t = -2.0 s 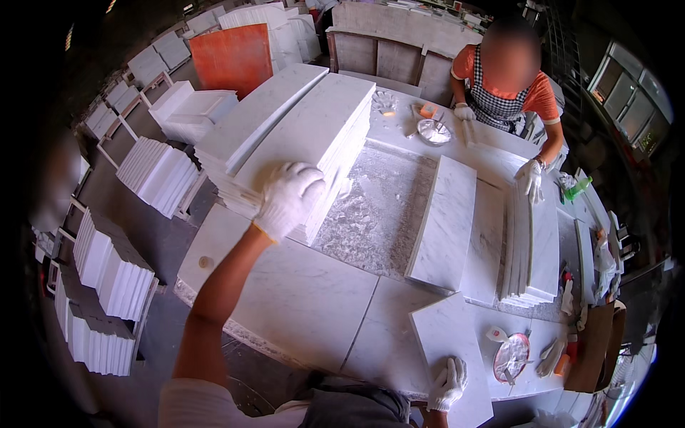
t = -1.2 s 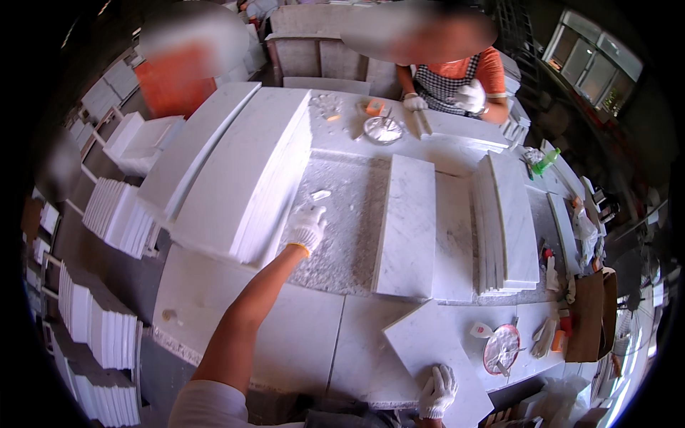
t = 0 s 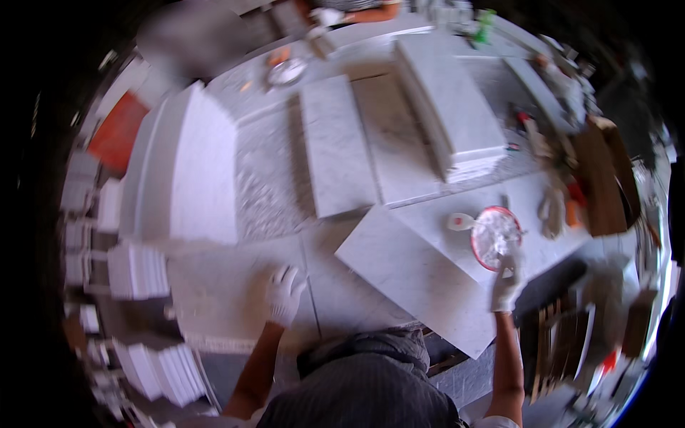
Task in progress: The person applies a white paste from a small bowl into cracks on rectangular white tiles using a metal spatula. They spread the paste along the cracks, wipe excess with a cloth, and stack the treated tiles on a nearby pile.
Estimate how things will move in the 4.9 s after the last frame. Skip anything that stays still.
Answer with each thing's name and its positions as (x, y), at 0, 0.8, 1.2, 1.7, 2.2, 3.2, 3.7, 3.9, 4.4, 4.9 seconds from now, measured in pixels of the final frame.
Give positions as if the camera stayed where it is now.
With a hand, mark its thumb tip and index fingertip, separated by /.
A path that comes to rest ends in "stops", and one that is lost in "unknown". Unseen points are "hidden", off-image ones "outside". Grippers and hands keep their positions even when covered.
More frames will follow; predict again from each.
clear plastic bottle with white cap: (175, 314) (175, 314) (175, 314) (185, 308) (125, 279) (124, 218) (154, 313) (179, 323) (189, 322) (187, 326)
white glove-like rag with yellow edge: (552, 212) (552, 212) (489, 249) (336, 307) (296, 353) (298, 311) (173, 208) (161, 211) (159, 177) (174, 211)
left hand: (301, 284)/(294, 270) (251, 324)/(237, 327) (219, 317)/(201, 331) (206, 298)/(184, 304) (156, 277)/(131, 265) (146, 227)/(128, 207) (184, 300)/(168, 298) (211, 313)/(189, 318) (224, 315)/(203, 323) (220, 317)/(202, 322)
right hand: (500, 261)/(507, 249) (534, 184)/(545, 175) (550, 174)/(562, 164) (342, 304)/(330, 286) (275, 353)/(281, 347) (292, 313)/(297, 298) (185, 218)/(176, 192) (173, 200)/(160, 192) (167, 177)/(168, 169) (181, 214)/(180, 210)

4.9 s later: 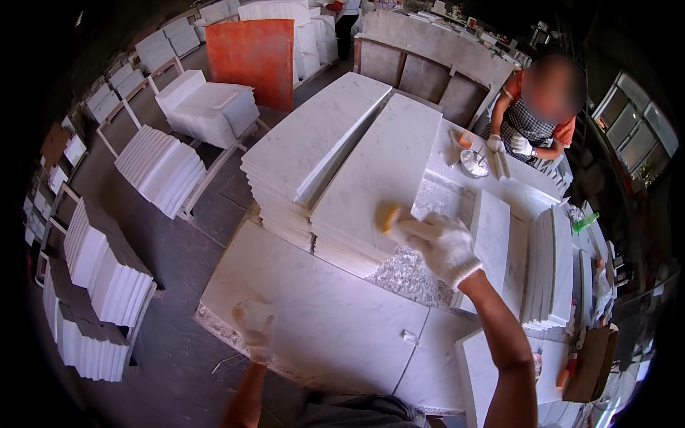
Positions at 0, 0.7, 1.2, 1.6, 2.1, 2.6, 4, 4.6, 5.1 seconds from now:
clear plastic bottle with white cap: (246, 315) (260, 291) (269, 299) (281, 309) stops
white glove-like rag with yellow edge: (402, 227) (407, 361) (467, 385) (554, 392) (544, 374) (531, 386) (550, 368) stops
left hand: (270, 317)/(241, 306) (265, 299)/(242, 290) (277, 311)/(262, 302) (358, 357)/(353, 347) (475, 395)/(483, 390) (488, 408)/(496, 404) (484, 378)/(496, 359) outside (452, 358)/(456, 342)
right hand: (411, 238)/(407, 232) (408, 370)/(415, 355) (478, 387)/(482, 377) (564, 391)/(566, 387) (552, 383)/(556, 379) (547, 392)/(550, 388) (530, 408)/(536, 402) outside outside

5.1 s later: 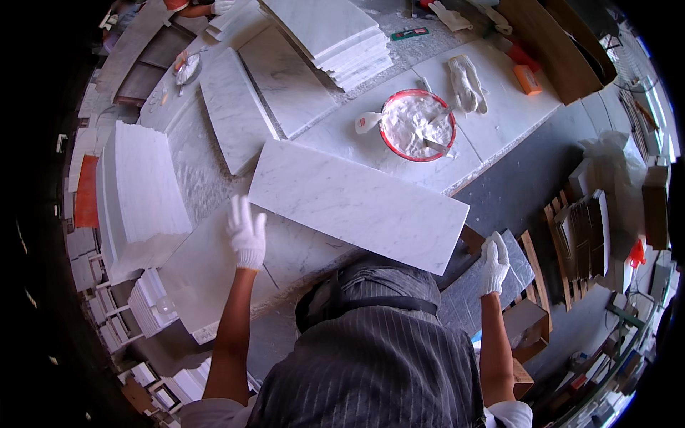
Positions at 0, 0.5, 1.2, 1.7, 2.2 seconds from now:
white rectangular marble tile: (359, 203) (359, 203) (359, 203) (349, 198) (340, 201)
left hand: (267, 217)/(254, 202) (321, 251)/(322, 248) (335, 259)/(337, 254) (346, 235)/(353, 241) (357, 236)/(363, 240)
right hand: (492, 244)/(493, 235) (483, 245)/(486, 235) (474, 227)/(482, 215) (465, 210)/(471, 205) (426, 207)/(424, 194)

